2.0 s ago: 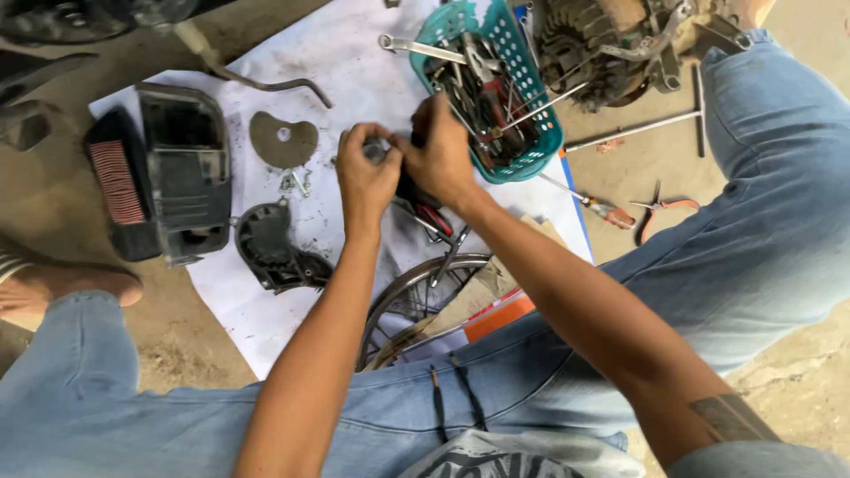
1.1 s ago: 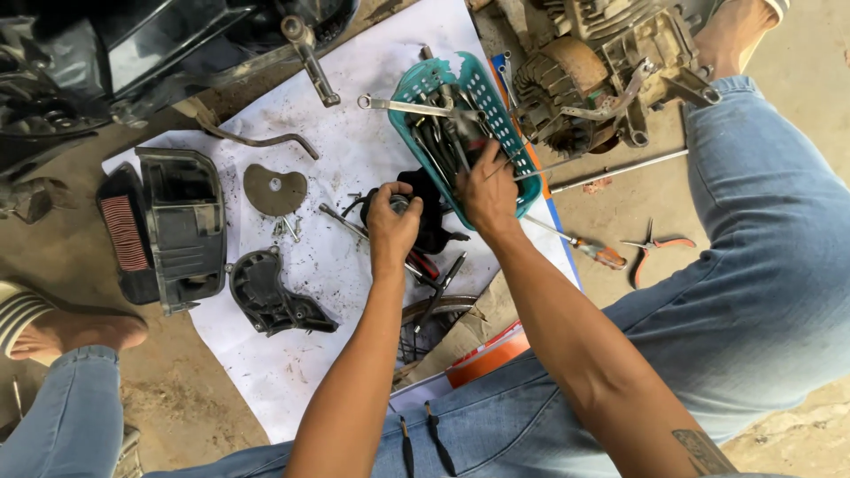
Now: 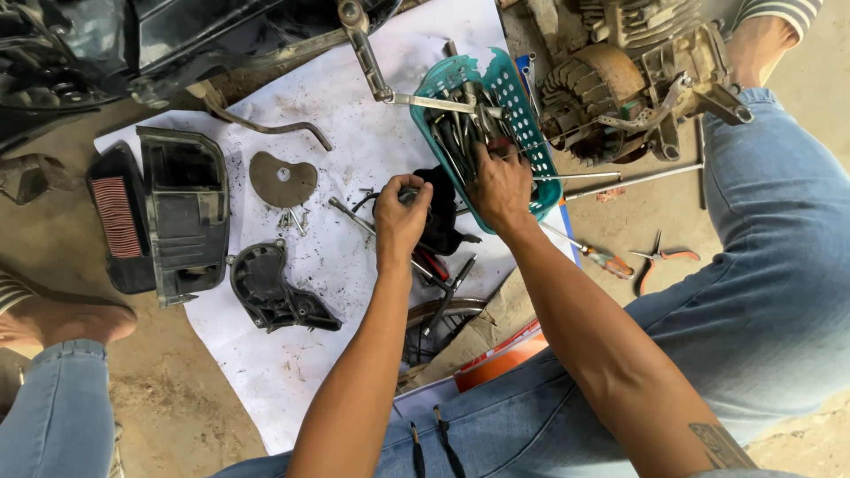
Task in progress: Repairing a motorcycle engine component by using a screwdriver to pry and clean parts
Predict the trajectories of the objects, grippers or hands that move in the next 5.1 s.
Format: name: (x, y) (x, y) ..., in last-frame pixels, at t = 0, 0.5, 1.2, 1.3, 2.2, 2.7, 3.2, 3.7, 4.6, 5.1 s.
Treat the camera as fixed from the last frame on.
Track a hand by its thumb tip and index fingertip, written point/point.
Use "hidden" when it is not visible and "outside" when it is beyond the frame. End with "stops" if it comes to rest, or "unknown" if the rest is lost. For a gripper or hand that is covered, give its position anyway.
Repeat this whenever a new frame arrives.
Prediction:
grey cylindrical metal engine part: (408, 195) (398, 195) (354, 163) (334, 165) (309, 172) (380, 207) (416, 202) (386, 212) (503, 210) (451, 180)
orange-handled flat screwdriver: (591, 254) (591, 254) (591, 254) (591, 254) (591, 254) (591, 254) (591, 254) (591, 254) (588, 272) (586, 283)
black cloth: (441, 212) (441, 212) (441, 212) (415, 212) (393, 221) (467, 183) (438, 212) (379, 269) stops
red-brown-handled screwdriver: hidden hidden (486, 126) (492, 130) (492, 130) (492, 130) (452, 146) (446, 131) (451, 139) hidden
thin metal rod: (576, 177) (538, 145) (550, 120) (550, 120) hidden hidden hidden hidden hidden hidden
left hand: (429, 187)/(422, 188) (419, 186)/(415, 188) (363, 145)/(352, 136) (336, 144)/(327, 137) (291, 139)/(301, 120) (373, 181)/(373, 173) (413, 177)/(411, 168) (378, 188)/(377, 181) (524, 207)/(520, 199) (449, 147)/(451, 145)
right hand: (476, 184)/(481, 153) (481, 170)/(488, 150) (479, 150)/(484, 136) (438, 179)/(445, 160) (441, 180)/(475, 153) (415, 201)/(422, 199) (456, 177)/(464, 146) (458, 163)/(463, 123) (567, 248)/(570, 244) (570, 253)/(574, 254)

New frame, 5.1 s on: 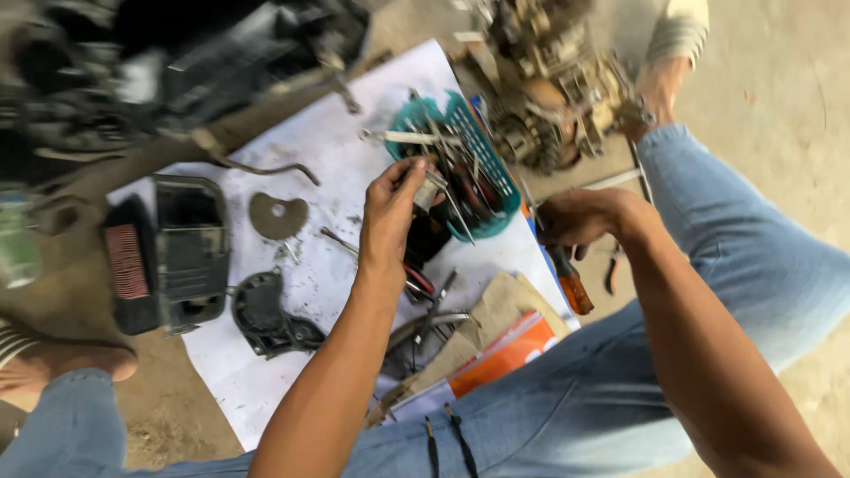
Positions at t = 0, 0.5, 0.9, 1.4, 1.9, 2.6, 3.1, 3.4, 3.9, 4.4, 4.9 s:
grey cylindrical metal engine part: (428, 190) (155, 174) (35, 216) (48, 196) (37, 196) (71, 191) (68, 199) (67, 198) (63, 206) (53, 211) (71, 205)
orange-handled flat screwdriver: (558, 259) (318, 225) (234, 202) (241, 143) (240, 133) (222, 145) (230, 140) (236, 139) (232, 147) stops
left hand: (423, 160)/(424, 160) (66, 127)/(123, 110) outside outside outside outside/(23, 144) outside/(18, 158) outside/(29, 162) outside/(8, 165) outside/(6, 171) outside/(32, 165)
right hand: (543, 244)/(548, 248) (313, 192)/(336, 233) (296, 225)/(220, 180) (357, 171)/(253, 132) (358, 170)/(245, 120) (344, 172)/(233, 137) (358, 170)/(240, 129) (364, 169)/(247, 124) (363, 173)/(246, 131) (364, 172)/(254, 134) (371, 175)/(245, 137)

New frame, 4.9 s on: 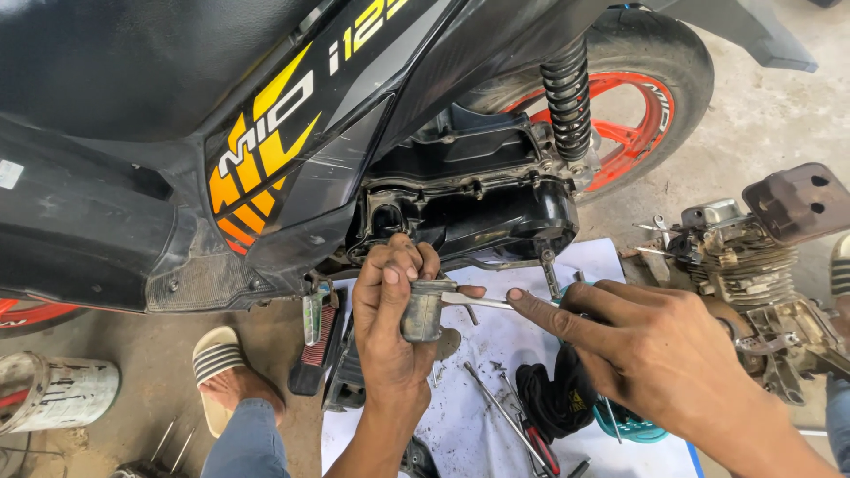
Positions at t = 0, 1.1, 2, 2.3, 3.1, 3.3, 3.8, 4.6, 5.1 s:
grey cylindrical metal engine part: (424, 311) (414, 302) (423, 335) (430, 344) (421, 331) (422, 329) (441, 327) (425, 298) (391, 290)
orange-handled flat screwdriver: (518, 307) (531, 294) (518, 316) (517, 327) (522, 323) (521, 321) (517, 324) (554, 274) (468, 318)
left hand: (399, 269)/(412, 281) (376, 259)/(401, 271) (434, 328)/(387, 285) (447, 331)/(403, 285) (471, 330)/(404, 271) (473, 322)/(412, 267) (494, 330)/(441, 268) (399, 289)/(385, 240) (398, 306)/(388, 255)
right hand: (589, 342)/(516, 291) (588, 335)/(536, 276) (569, 346)/(514, 311) (571, 355)/(516, 318) (586, 358)/(525, 311) (584, 357)/(522, 309) (576, 365)/(513, 310) (611, 308)/(552, 258) (526, 372)/(477, 314)

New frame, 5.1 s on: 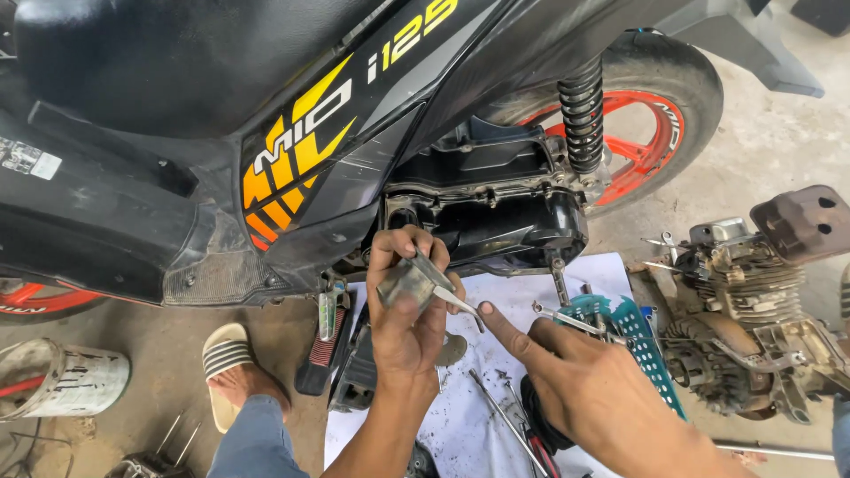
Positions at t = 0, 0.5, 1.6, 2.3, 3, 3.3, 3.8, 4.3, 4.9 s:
grey cylindrical metal engine part: (410, 284) (425, 301) (434, 299) (441, 261) (461, 258) (502, 272) (500, 266) (518, 280) (518, 282)
orange-handled flat screwdriver: (481, 316) (488, 323) (482, 312) (505, 288) (507, 301) (528, 303) (537, 311) (543, 294) (546, 306)
left hand: (418, 299)/(408, 251) (463, 314)/(424, 275) (474, 310)/(439, 267) (397, 253)/(452, 224) (439, 238)/(455, 189) (487, 244)/(514, 206) (478, 245)/(497, 237) (507, 260)/(520, 249) (498, 265)/(513, 246)
right hand: (535, 371)/(490, 313) (544, 378)/(494, 322) (533, 383)/(495, 316) (556, 341)/(511, 278) (546, 361)/(511, 302) (560, 365)/(526, 300) (580, 383)/(546, 319) (568, 360)/(547, 292) (584, 379)/(552, 307)

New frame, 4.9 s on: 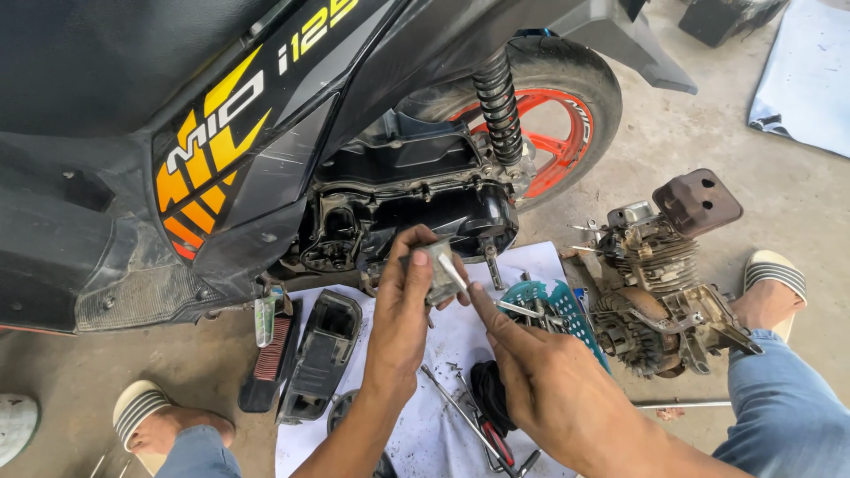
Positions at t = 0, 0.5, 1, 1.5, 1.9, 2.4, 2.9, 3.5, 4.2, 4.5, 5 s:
grey cylindrical metal engine part: (441, 271) (423, 263) (435, 264) (437, 166) (358, 176) (367, 145) (504, 102) (346, 152) (376, 217) (398, 251) (373, 242)
orange-handled flat screwdriver: (467, 291) (479, 286) (472, 290) (509, 241) (394, 236) (428, 190) (544, 135) (370, 192) (421, 262) (426, 271) (420, 278)
left hand: (420, 255)/(436, 238) (393, 247)/(422, 228) (407, 248)/(436, 232) (430, 151)/(443, 120) (338, 162)/(370, 128) (282, 100)/(384, 85) (461, 56)/(520, 75) (293, 136)/(340, 97) (349, 206)/(373, 174) (367, 237)/(400, 194) (348, 237)/(368, 186)
right hand: (504, 354)/(473, 291) (512, 340)/(479, 283) (506, 346)/(475, 289) (530, 275)/(491, 205) (433, 312)/(400, 221) (486, 291)/(448, 169) (581, 220)/(550, 113) (426, 269)/(390, 174) (451, 311)/(420, 251) (462, 342)/(435, 259) (460, 343)/(428, 266)

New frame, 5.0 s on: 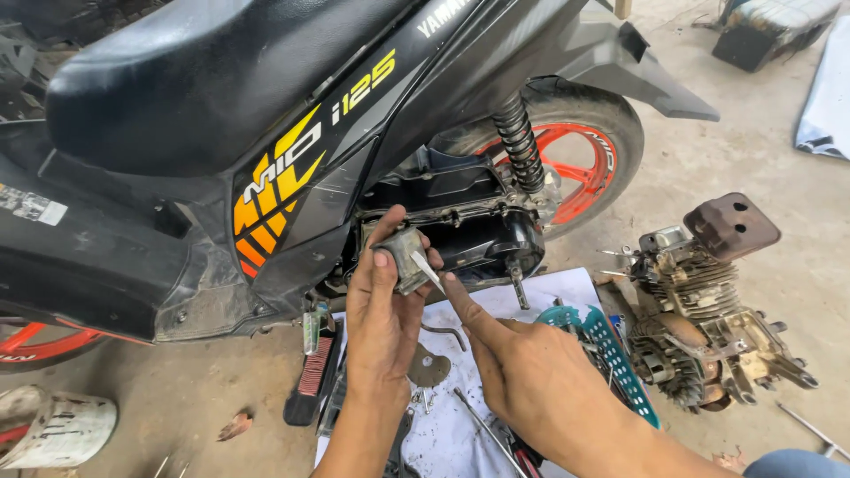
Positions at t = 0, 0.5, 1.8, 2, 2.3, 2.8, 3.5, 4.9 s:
grey cylindrical metal engine part: (404, 259) (401, 264) (424, 286) (411, 275) (416, 294) (408, 294) (406, 270) (425, 282)
orange-handled flat screwdriver: (444, 289) (434, 309) (446, 323) (444, 334) (468, 315) (458, 325) (436, 328) (560, 292)
left hand: (384, 253)/(400, 213) (377, 262)/(396, 213) (394, 284)/(424, 222) (378, 273)/(398, 210) (375, 276)/(412, 212) (378, 291)/(407, 229) (367, 262)/(404, 232) (402, 249)/(416, 237)
right hand: (478, 346)/(450, 279) (483, 374)/(444, 312) (488, 385)/(443, 311) (497, 405)/(453, 325) (519, 386)/(477, 308) (515, 397)/(470, 314) (478, 392)/(447, 311) (528, 317)/(468, 279)

